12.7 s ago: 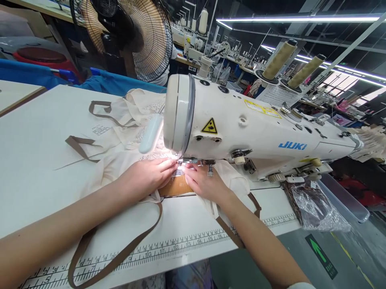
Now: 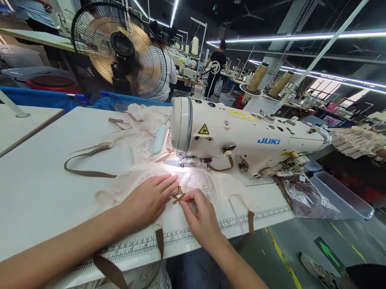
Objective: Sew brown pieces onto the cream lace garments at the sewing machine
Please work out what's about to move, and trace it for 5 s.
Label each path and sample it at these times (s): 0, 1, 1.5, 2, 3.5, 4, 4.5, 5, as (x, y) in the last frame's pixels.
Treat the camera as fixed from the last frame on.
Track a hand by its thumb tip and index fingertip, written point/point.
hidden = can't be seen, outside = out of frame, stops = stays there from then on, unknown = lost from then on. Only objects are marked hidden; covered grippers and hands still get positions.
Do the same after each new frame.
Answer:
cream lace garment with brown straps: (172, 178) (157, 166) (153, 165) (153, 164) (155, 164) (155, 164) (154, 163) (152, 162)
small brown ribbon bow: (178, 197) (186, 176) (180, 170) (180, 174) (182, 171) hidden hidden hidden
left hand: (165, 198)/(179, 186) (170, 180)/(182, 174) (167, 181)/(178, 176) (167, 181)/(176, 177) (167, 181)/(179, 175) (169, 181)/(177, 178) (168, 180)/(178, 174) (166, 179)/(179, 173)
right hand: (184, 201)/(182, 205) (194, 178)/(192, 181) (184, 171)/(184, 175) (184, 175)/(183, 179) (188, 168)/(189, 174) (188, 174)/(183, 171) (190, 177)/(184, 173) (193, 173)/(186, 172)

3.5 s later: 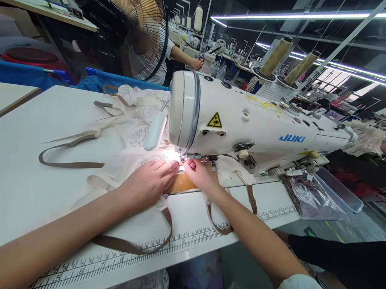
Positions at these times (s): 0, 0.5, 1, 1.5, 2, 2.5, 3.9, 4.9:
left hand: (165, 179)/(179, 171) (167, 179)/(177, 174) (166, 177)/(177, 171) (163, 176)/(179, 169) (172, 173)/(179, 169) (175, 172)/(181, 165) (168, 174)/(179, 168) (168, 172)/(178, 167)
right hand: (189, 163)/(190, 170) (189, 171)/(183, 167) (191, 175)/(184, 169) (195, 169)/(186, 167) (195, 169)/(188, 169) (196, 169)/(188, 167) stops

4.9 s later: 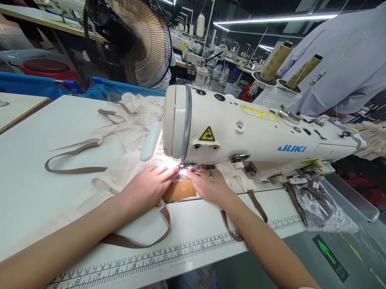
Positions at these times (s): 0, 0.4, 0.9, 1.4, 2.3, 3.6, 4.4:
cream lace garment with brown straps: (145, 165) (146, 165) (143, 165) (143, 164) (140, 165) (134, 165) (134, 165)

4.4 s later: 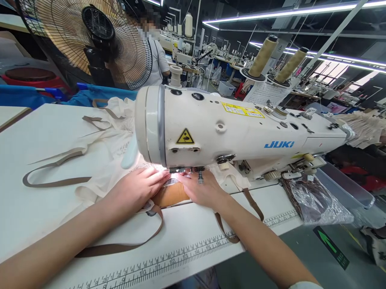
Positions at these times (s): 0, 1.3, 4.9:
cream lace garment with brown straps: (121, 173) (128, 172) (162, 185)
left hand: (160, 188)/(168, 177) (152, 185)/(168, 181) (153, 189)/(143, 190)
right hand: (189, 181)/(179, 178) (188, 182)/(178, 179) (195, 172)/(193, 170)

